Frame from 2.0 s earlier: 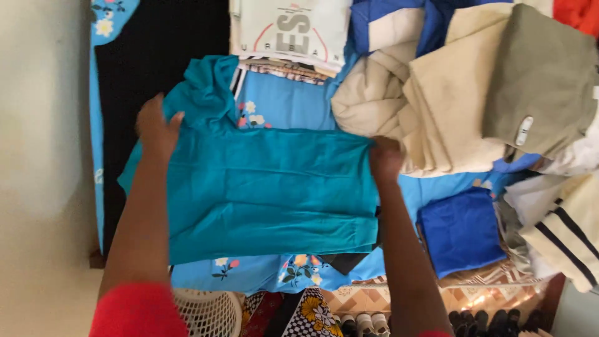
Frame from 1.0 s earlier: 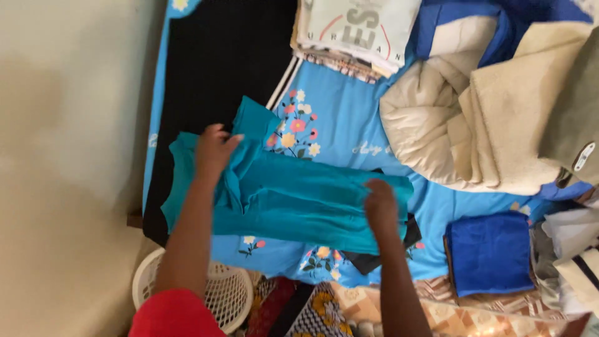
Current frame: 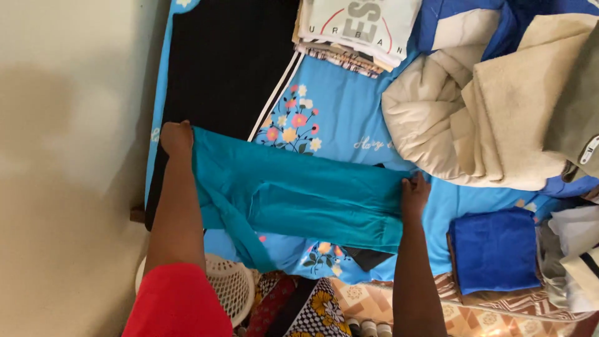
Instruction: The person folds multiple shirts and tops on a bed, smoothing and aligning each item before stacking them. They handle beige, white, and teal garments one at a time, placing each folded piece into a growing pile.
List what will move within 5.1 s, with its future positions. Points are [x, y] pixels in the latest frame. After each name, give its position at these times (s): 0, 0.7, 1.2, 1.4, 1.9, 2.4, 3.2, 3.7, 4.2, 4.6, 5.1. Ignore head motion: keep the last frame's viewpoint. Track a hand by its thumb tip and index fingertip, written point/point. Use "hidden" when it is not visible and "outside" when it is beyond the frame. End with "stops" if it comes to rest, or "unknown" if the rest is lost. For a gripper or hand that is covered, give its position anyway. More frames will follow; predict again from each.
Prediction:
teal long-sleeved shirt: [295, 197] [291, 188] [293, 189] [291, 190] [291, 194] [297, 192] [288, 189] [288, 189] [287, 186] [284, 188] [257, 180]
left hand: [187, 118]/[186, 133] [176, 117]/[169, 121] [178, 119]/[175, 125] [193, 135]/[195, 135] [200, 147]/[208, 146] [201, 145]/[203, 140] [227, 138]/[220, 125] [285, 173]/[268, 151] [369, 214]/[369, 193] [364, 210]/[368, 194] [284, 191]/[279, 179]
right hand: [401, 178]/[416, 169] [416, 159]/[419, 167] [349, 182]/[360, 168] [269, 231]/[270, 221] [303, 287]/[310, 260] [401, 208]/[404, 202] [411, 173]/[419, 173] [380, 183]/[405, 178] [394, 195]/[414, 188] [387, 195]/[401, 199] [309, 214]/[322, 197]

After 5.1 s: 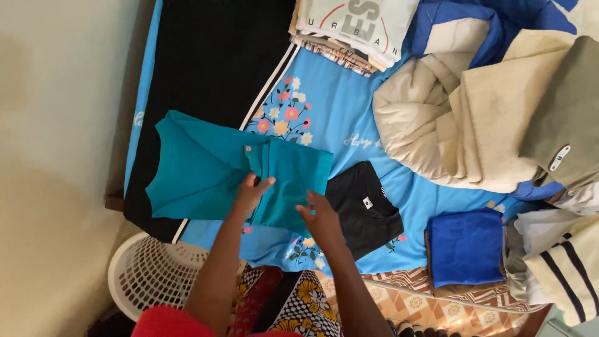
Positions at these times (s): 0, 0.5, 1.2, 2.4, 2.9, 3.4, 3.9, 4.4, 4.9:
teal long-sleeved shirt: [243, 173] [240, 173] [228, 175] [183, 171] [193, 178] [282, 191] [289, 201] outside outside
left hand: [270, 185]/[265, 173] [264, 168]/[255, 172] [263, 178]/[259, 161] [163, 204]/[162, 208] [182, 207]/[192, 196] [234, 193]/[231, 188] [248, 190]/[247, 202] outside outside
right hand: [295, 208]/[309, 191] [294, 173]/[317, 156] [284, 198]/[294, 178] [196, 177]/[206, 146] [203, 185]/[221, 158] [286, 236]/[282, 218] [320, 203]/[320, 200] [470, 4]/[461, 11] [405, 49]/[403, 49]

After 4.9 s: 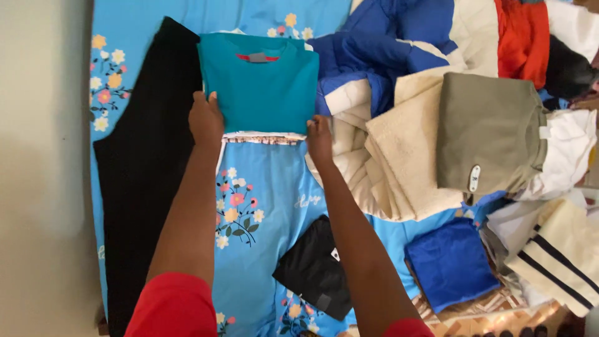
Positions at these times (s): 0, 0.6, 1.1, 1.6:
teal long-sleeved shirt: [259, 86] [276, 101] stops
folded royal blue garment: [451, 264] [451, 264] [454, 270] [465, 260]
left hand: [212, 93]/[205, 97] [248, 285]/[244, 281] [255, 315]/[250, 303] [275, 317]/[268, 307]
right hand: [314, 121]/[314, 120] [422, 286]/[440, 270] [453, 285]/[472, 286] [438, 288]/[444, 284]

